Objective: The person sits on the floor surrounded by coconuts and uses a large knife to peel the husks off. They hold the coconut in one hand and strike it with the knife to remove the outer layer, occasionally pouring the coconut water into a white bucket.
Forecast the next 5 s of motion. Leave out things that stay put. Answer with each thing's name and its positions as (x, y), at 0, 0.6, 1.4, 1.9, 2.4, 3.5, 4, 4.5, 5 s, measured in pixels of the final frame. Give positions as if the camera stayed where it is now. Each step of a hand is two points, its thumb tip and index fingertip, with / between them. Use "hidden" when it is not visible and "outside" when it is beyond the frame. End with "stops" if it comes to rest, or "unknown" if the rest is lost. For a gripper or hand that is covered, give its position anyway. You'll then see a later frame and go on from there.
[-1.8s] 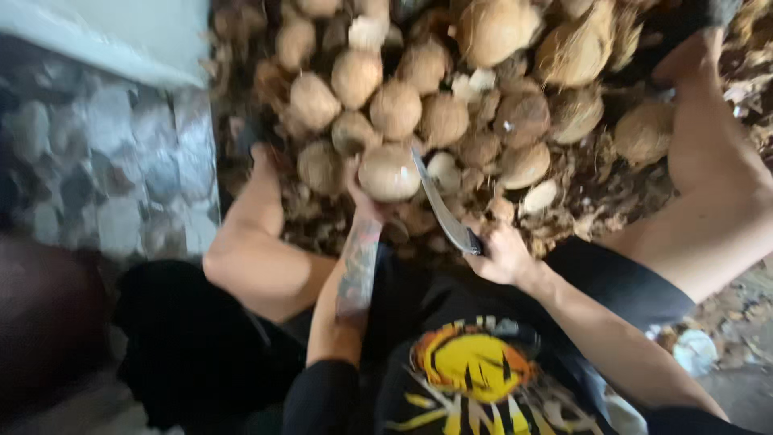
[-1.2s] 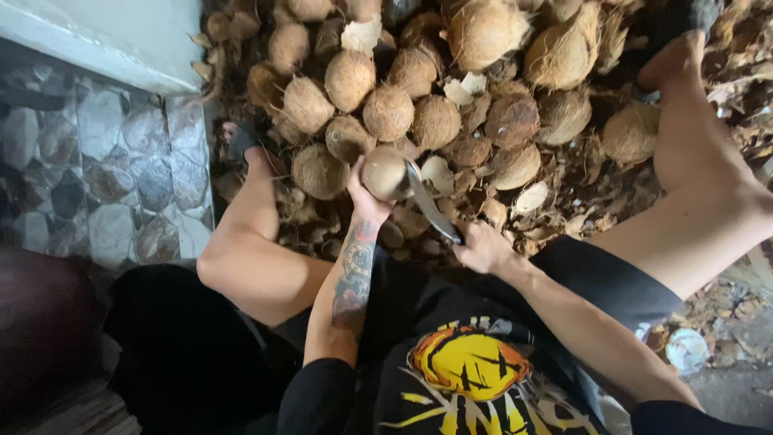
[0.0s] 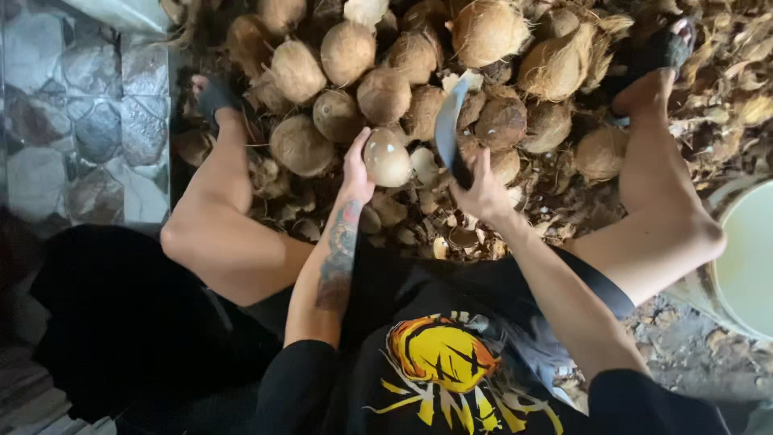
large curved knife: (448, 135) (426, 50) (444, 80) stops
smooth pale shelled coconut: (388, 157) (396, 174) (290, 127) (86, 285) (184, 283) (157, 280) hidden hidden hidden
reddish-brown coconut: (501, 122) (501, 122) (501, 122) (501, 122) (501, 122) (501, 122) (501, 122) (505, 127) (463, 151)
left hand: (373, 135)/(378, 135) (384, 142)/(394, 145) (234, 111)/(254, 83) (61, 294)/(63, 264) (172, 282)/(165, 291) unknown
right hand: (450, 192)/(465, 169) (438, 98)/(446, 77) (267, 135)/(288, 110) (74, 269)/(99, 249) (181, 263)/(188, 262) unknown

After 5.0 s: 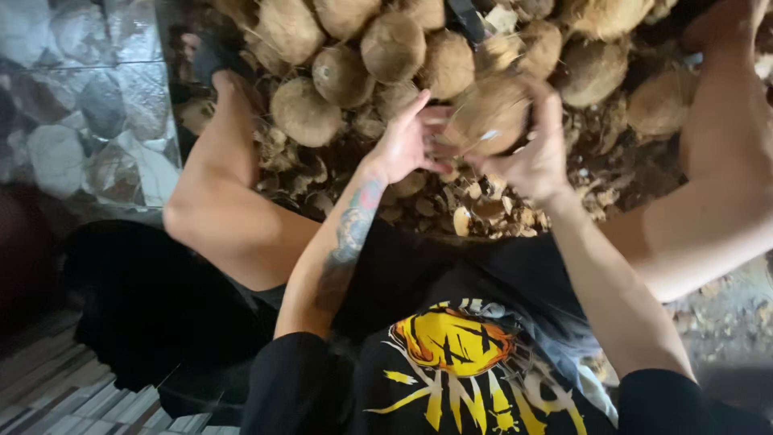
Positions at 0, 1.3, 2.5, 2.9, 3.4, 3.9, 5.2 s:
large curved knife: (465, 14) (465, 14) (490, 58) (500, 156) (430, 191) (426, 188) (446, 200)
reddish-brown coconut: (489, 116) (414, 137) (392, 125) (377, 134) (381, 137) (383, 138) (393, 144)
left hand: (427, 104)/(458, 120) (393, 109)/(415, 119) (365, 102)/(394, 94) (346, 108)/(368, 98) (357, 113)/(374, 107) (367, 114)/(382, 115) (371, 115)/(387, 114)
right hand: (471, 159)/(518, 87) outside (478, 135)/(478, 137) (464, 229)/(468, 233) (448, 242)/(457, 261) (447, 245)/(459, 259) (450, 252)/(466, 278)

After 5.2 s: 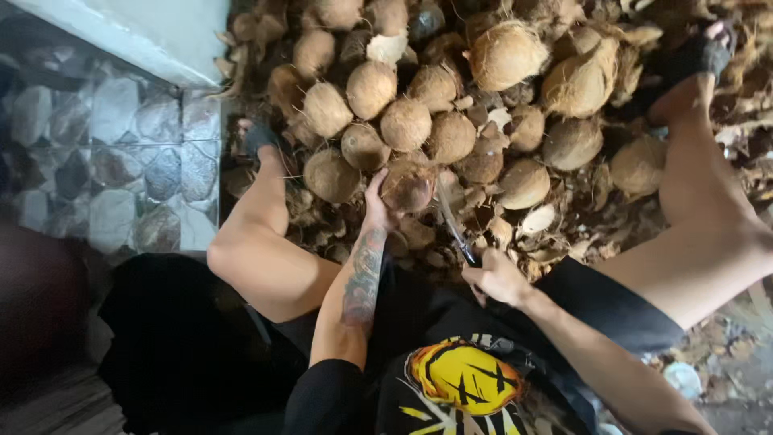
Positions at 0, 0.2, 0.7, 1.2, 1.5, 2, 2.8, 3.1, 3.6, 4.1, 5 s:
large curved knife: (452, 222) (540, 230) (494, 235) (474, 231) (522, 263) (625, 349) (448, 223) (459, 257) (512, 210) (483, 202) (473, 245)
reddish-brown coconut: (407, 185) (408, 172) (408, 175) (408, 174) (408, 183) (413, 191) (416, 204) (418, 176) (419, 183) (417, 183) (408, 185)
left hand: (389, 161)/(403, 162) (389, 159)/(406, 162) (396, 162)/(410, 163) (392, 156)/(407, 156) (394, 155)/(406, 158) (406, 170)/(416, 171) (417, 168)/(413, 168) (413, 167)/(420, 161) (405, 167)/(418, 168) (403, 167)/(415, 171) (391, 161)/(409, 171)
right hand: (456, 273)/(471, 298) (464, 281)/(467, 287) (464, 289)/(466, 297) (465, 275)/(473, 284) (453, 263)/(461, 265) (475, 284)/(474, 283) (457, 270)/(469, 281) (461, 295)/(471, 300) (488, 268)/(491, 272) (486, 271)/(497, 291) (465, 289)/(473, 292)

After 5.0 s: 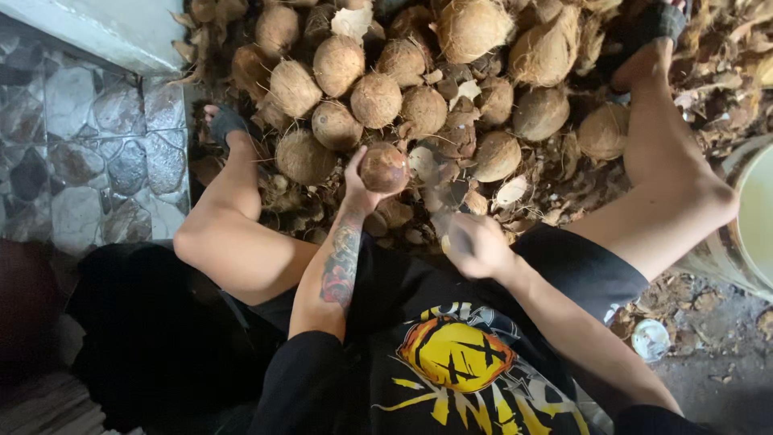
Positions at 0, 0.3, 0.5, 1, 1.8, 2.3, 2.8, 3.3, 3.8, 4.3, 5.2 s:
large curved knife: (447, 217) (454, 190) (578, 313) (581, 228) (426, 194) (458, 220) (598, 304) (566, 218) (489, 183) (427, 230) (608, 236)
left hand: (363, 146)/(383, 155) (373, 142)/(372, 168) (373, 142)/(390, 155) (364, 150)/(381, 158) (361, 150)/(374, 151) (374, 146)/(382, 148) (361, 147)/(381, 157) (357, 144)/(383, 159) (350, 168)/(371, 167) (353, 145)/(373, 141) (354, 136)/(375, 137)
right hand: (444, 262)/(451, 264) (462, 243)/(467, 255) (457, 257)/(460, 257) (457, 257)/(457, 265) (439, 246)/(451, 253) (435, 242)/(439, 237) (456, 245)/(458, 241) (461, 241)/(456, 250) (454, 225)/(467, 242) (445, 275)/(453, 277) (444, 251)/(446, 252)

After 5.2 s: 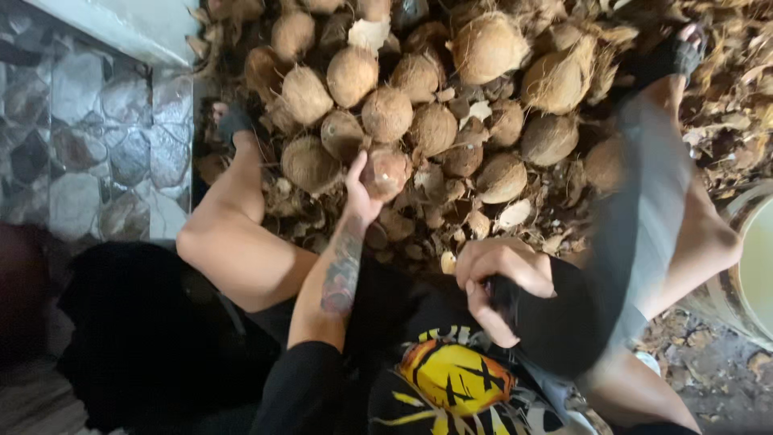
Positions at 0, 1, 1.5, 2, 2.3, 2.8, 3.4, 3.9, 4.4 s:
large curved knife: (616, 284) (544, 201) outside outside outside outside outside outside outside
reddish-brown coconut: (385, 173) (460, 124) outside outside outside outside outside outside outside
left hand: (364, 152)/(384, 154) (448, 99)/(457, 108) outside outside outside outside outside outside outside
right hand: (449, 282)/(451, 284) (536, 269)/(547, 270) outside outside (741, 349)/(741, 358) (743, 349)/(743, 354) (733, 350)/(740, 351) (739, 356)/(745, 357) (737, 356)/(744, 356)

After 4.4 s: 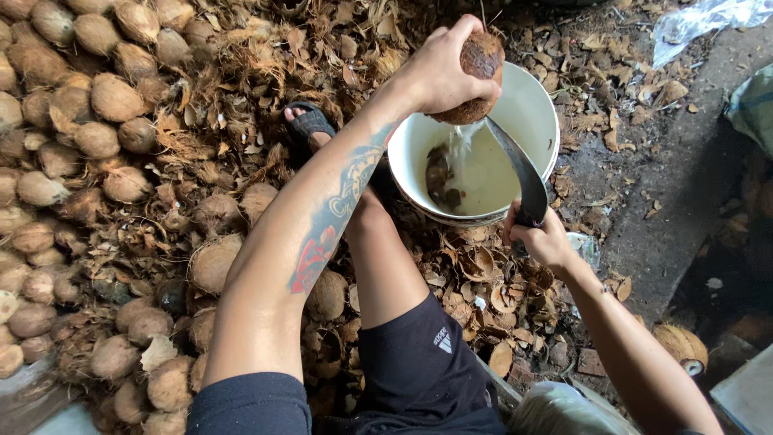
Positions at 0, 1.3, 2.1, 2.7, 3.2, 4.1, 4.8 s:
large curved knife: (523, 169) (509, 173) (368, 215) outside (277, 415) (298, 416) outside
reddish-brown coconut: (467, 79) (475, 74) (181, 288) (237, 430) (239, 418) (244, 428) (260, 412)
left hand: (499, 101)/(485, 46) (487, 118)/(496, 45) (128, 297)/(167, 267) (206, 432)/(220, 420) (217, 418)/(232, 413) (206, 434)/(243, 429) (230, 423)/(258, 400)
right hand: (512, 244)/(511, 241) (509, 240)/(508, 241) (381, 292)/(390, 279) outside outside/(316, 421) (341, 430)/(328, 407) outside

